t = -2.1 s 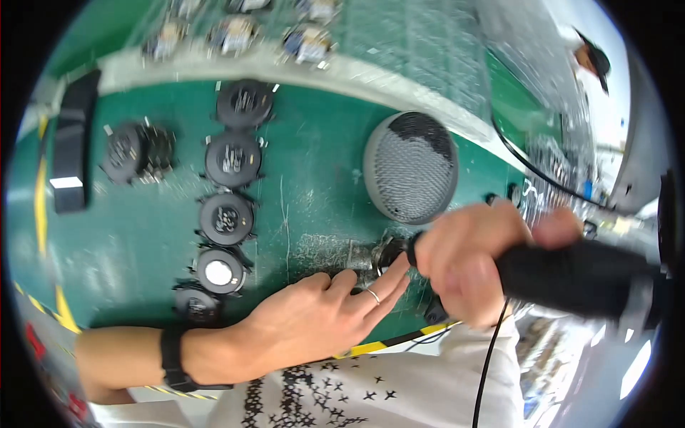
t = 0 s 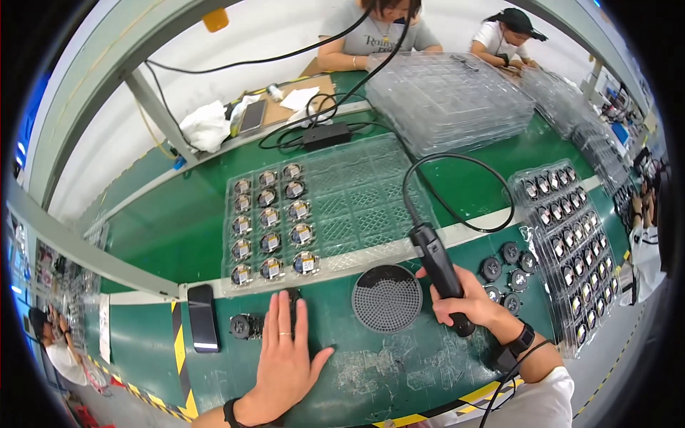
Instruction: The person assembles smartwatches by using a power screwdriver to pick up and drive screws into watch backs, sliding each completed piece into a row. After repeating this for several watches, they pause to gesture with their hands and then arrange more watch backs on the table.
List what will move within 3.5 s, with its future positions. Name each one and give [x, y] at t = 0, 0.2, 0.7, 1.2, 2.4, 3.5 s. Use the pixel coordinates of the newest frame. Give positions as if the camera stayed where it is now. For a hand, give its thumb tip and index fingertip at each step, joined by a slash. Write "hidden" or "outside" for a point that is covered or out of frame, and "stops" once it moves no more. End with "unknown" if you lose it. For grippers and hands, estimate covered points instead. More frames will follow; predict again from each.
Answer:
black power screwdriver: [441, 276] [435, 279] [428, 282] [425, 280] [423, 283] [432, 282]
round black smartwatch body: [291, 299] [288, 299] [320, 317] [375, 361] [403, 348] [401, 350]
round black smartwatch body: hidden [294, 326] [315, 345] hidden hidden hidden
round black smartwatch body: hidden [298, 352] [306, 370] hidden hidden hidden
left hand: [329, 353]/[308, 309] [324, 359]/[291, 314] [332, 383]/[318, 333] [343, 413]/[365, 374] [383, 403]/[404, 363] [389, 398]/[410, 361]
right hand: [435, 310]/[419, 274] [430, 314]/[414, 276] [424, 316]/[409, 278] [422, 315]/[407, 279] [421, 319]/[406, 283] [426, 319]/[414, 283]

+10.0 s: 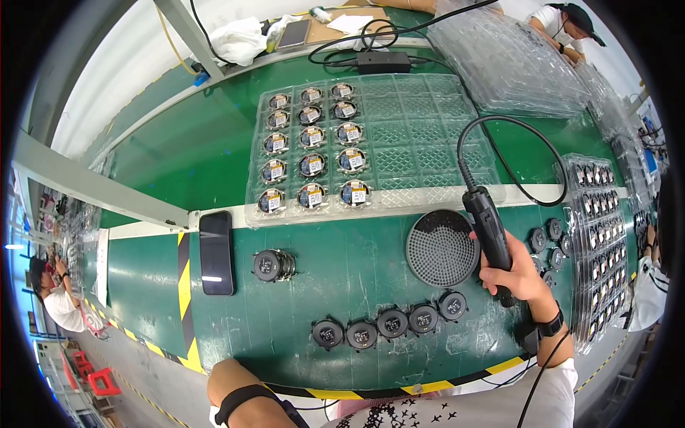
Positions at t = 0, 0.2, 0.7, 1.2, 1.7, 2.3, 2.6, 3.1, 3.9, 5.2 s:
black power screwdriver: [490, 240] [489, 242] [488, 240] [487, 240] [485, 240] [484, 241] [482, 240] [482, 238] [474, 236] [485, 234]
left hand: outside outside [371, 264]/[328, 205] [393, 272]/[342, 207] [405, 298]/[346, 224] [410, 343]/[331, 299] [417, 354]/[331, 305] unknown

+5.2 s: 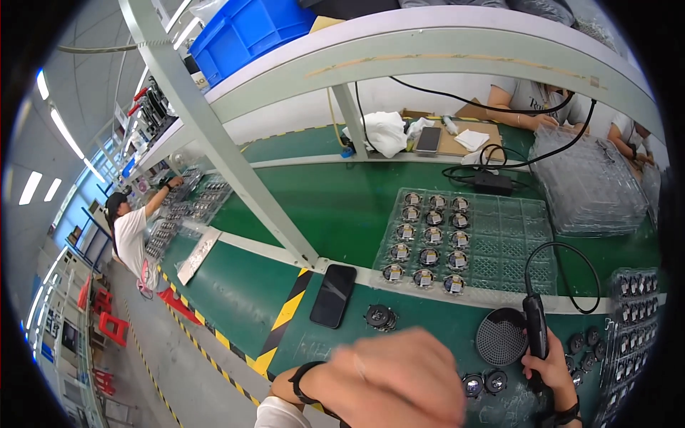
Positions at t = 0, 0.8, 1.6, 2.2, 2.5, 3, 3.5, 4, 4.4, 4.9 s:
black power screwdriver: [536, 335] hidden [559, 327] [584, 332] [574, 339] [572, 337] [570, 338] [558, 374] [549, 373] [550, 370]
left hand: [437, 425]/[449, 420] [429, 334]/[409, 275] [470, 427]/[498, 405] outside/[501, 402] outside/[494, 398] stops

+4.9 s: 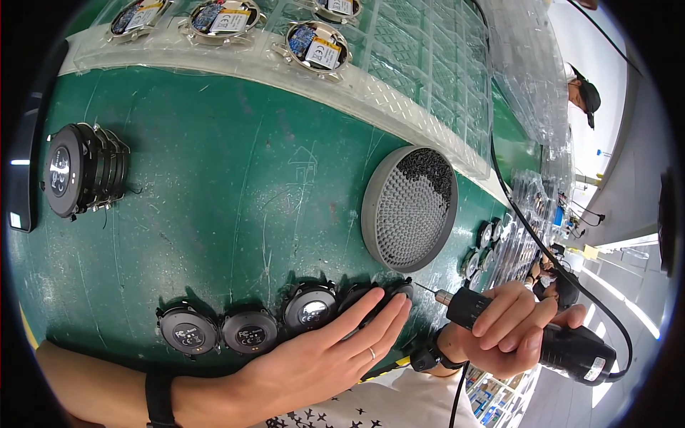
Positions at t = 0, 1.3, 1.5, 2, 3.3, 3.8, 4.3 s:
black power screwdriver: [530, 334] [522, 330] [523, 327] [534, 317] [550, 328] [522, 343] [518, 339]
right hand: [537, 340]/[582, 307] [531, 336]/[577, 303] [532, 335]/[574, 306] [540, 313]/[570, 291] [569, 324]/[598, 301] [527, 352]/[582, 321] [523, 351]/[573, 313]

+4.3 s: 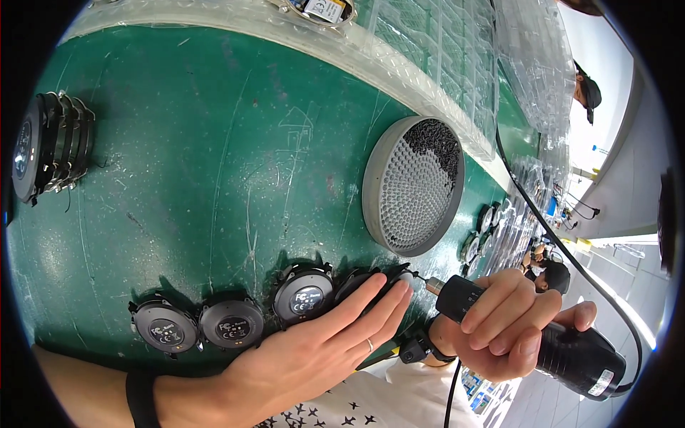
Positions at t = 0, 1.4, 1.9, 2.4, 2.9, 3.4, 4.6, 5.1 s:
black power screwdriver: [530, 334] [559, 317] [553, 297] [556, 293] [554, 295] [533, 345] [511, 346] [516, 338]
right hand: [535, 347]/[587, 309] [566, 291]/[603, 276] [561, 275]/[602, 251] [561, 271]/[603, 247] [561, 274]/[603, 246] [539, 351]/[586, 320] [524, 356]/[580, 330] [539, 341]/[589, 306]

